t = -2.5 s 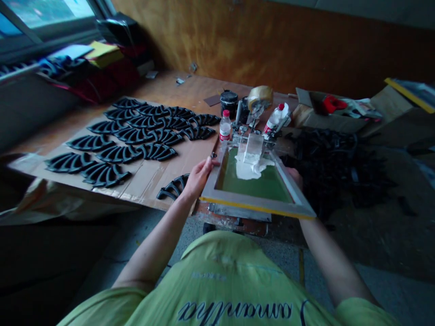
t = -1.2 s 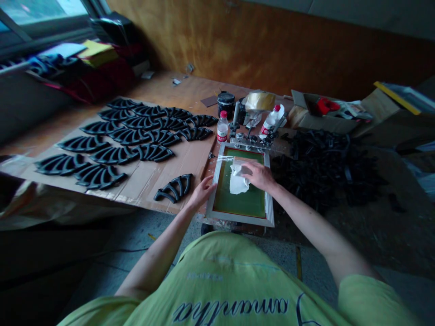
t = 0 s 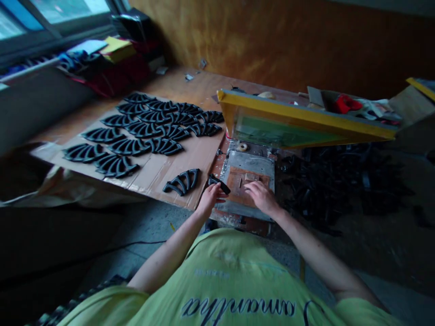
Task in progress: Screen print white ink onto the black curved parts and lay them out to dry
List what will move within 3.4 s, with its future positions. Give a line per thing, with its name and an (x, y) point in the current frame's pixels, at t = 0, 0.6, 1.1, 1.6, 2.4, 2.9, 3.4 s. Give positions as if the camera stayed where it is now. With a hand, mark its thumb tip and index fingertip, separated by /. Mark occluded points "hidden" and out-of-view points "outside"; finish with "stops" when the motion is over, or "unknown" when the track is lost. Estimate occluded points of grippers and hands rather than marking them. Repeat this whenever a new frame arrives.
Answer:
yellow-edged screen printing frame: (299, 122) (299, 122) (299, 122) (299, 122) (299, 122) (299, 122) (266, 170)
fan-shaped bunch of black curved parts: (184, 182) (184, 182) (181, 182) (179, 176) (199, 142) (204, 128) (204, 128)
black curved part: (218, 184) (163, 195) (165, 192) (162, 186) hidden hidden hidden
black curved part: hidden hidden (302, 175) (253, 182) (249, 183) (245, 182) hidden
left hand: (220, 182)/(221, 189) (171, 192)/(178, 199) (193, 188)/(185, 184) (194, 180)/(186, 179) (208, 151)/(203, 146) (217, 131)/(217, 130) (221, 147)/(226, 155)
right hand: (249, 191)/(245, 189) (298, 191)/(290, 189) (302, 178)/(297, 172) (258, 186)/(255, 184) (255, 186)/(252, 186) (239, 191)/(239, 176) (289, 169)/(286, 167)

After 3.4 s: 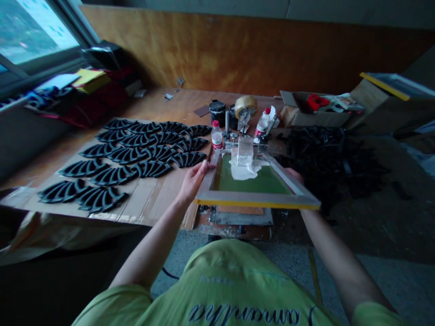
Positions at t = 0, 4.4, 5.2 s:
yellow-edged screen printing frame: (251, 179) (248, 189) (241, 190)
clear squeegee: (245, 151) (245, 151) (243, 201)
left hand: (206, 163)/(214, 169) (207, 181)/(215, 182) (215, 198)/(212, 190)
right hand: (276, 171)/(273, 169) (274, 169)/(272, 165) (249, 198)/(245, 201)

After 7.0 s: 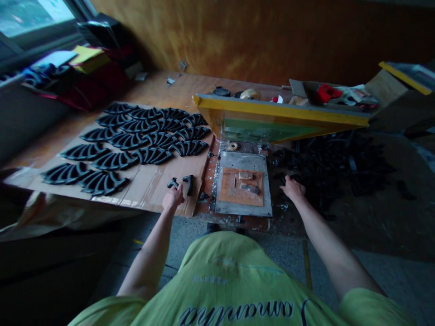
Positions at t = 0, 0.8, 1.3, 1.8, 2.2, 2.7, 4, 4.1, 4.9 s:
yellow-edged screen printing frame: (275, 120) (274, 126) (242, 181) (242, 182) (242, 183) (267, 149) (278, 122) (278, 122) (242, 181)
clear squeegee: hidden hidden (244, 160) (247, 184) (243, 176) (250, 126) hidden hidden (242, 162)
black curved part: (284, 180) (244, 183) hidden hidden hidden (245, 182) hidden hidden (173, 187)
black curved part: hidden hidden hidden hidden hidden hidden (251, 179) (242, 182) hidden
right hand: (282, 185)/(287, 179) (250, 184)/(243, 181) (249, 163)/(250, 152) (251, 188)/(247, 190) (244, 183)/(240, 179) unknown

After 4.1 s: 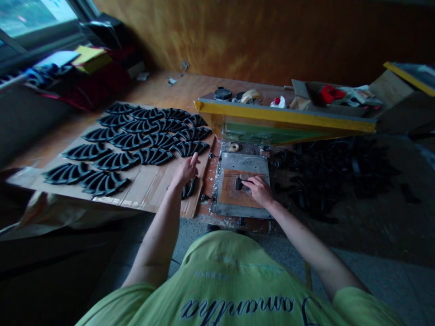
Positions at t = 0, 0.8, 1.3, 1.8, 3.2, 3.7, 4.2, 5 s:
yellow-edged screen printing frame: (280, 123) (243, 183) (243, 183) (243, 184) (286, 123) (286, 123) (251, 180) (242, 184)
clear squeegee: hidden (243, 165) (246, 189) (241, 170) hidden hidden (249, 148) (247, 188)
black curved part: (243, 184) hidden hidden hidden (161, 199) (164, 197) (168, 194) (168, 194)
black curved part: hidden hidden hidden hidden (286, 191) (241, 186) hidden hidden
right hand: (250, 185)/(242, 182) (246, 169)/(245, 161) (251, 191)/(248, 193) (244, 177)/(241, 169) (284, 194)/(285, 195) (245, 185)/(239, 184) unknown

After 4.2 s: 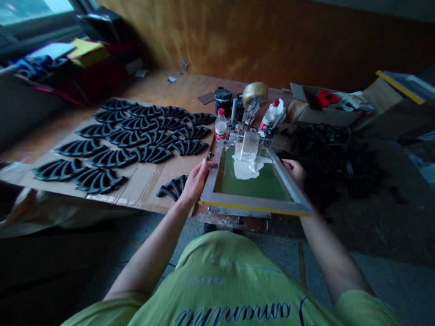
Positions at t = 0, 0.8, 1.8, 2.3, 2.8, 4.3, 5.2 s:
yellow-edged screen printing frame: (252, 177) (241, 182) (272, 151) (278, 123) stops
clear squeegee: (249, 147) (247, 186) (257, 140) stops
black curved part: hidden hidden (245, 185) (227, 187) (151, 206) hidden hidden
fan-shaped bunch of black curved parts: hidden hidden hidden hidden hidden (153, 174) (136, 174)
black curved part: hidden hidden hidden hidden (293, 196) (265, 179) (245, 182)
left hand: (207, 161)/(216, 164) (217, 185)/(216, 182) (206, 134)/(218, 139) (234, 186)/(236, 192) (161, 199)/(167, 203) (165, 186)/(160, 178) (151, 183)/(145, 175)

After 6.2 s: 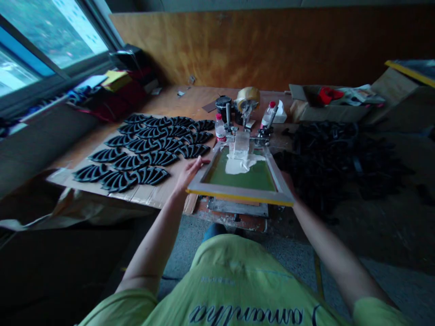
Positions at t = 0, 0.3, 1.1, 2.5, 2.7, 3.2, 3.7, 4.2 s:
yellow-edged screen printing frame: (241, 174) (239, 181) (239, 182) (249, 123) (249, 123) (257, 120) (240, 182) (240, 183)
clear squeegee: (241, 146) (240, 162) (240, 187) hidden hidden hidden (240, 160) (244, 182)
black curved part: hidden hidden hidden (195, 174) (194, 179) (193, 181) stops
black curved part: hidden hidden hidden hidden (291, 201) (238, 183) hidden hidden
right hand: (263, 175)/(260, 171) (239, 165)/(241, 154) (241, 187)/(237, 187) (285, 199)/(287, 204) (287, 203)/(290, 205) (240, 184)/(234, 182) (248, 160)/(250, 147) (245, 186)/(243, 187)

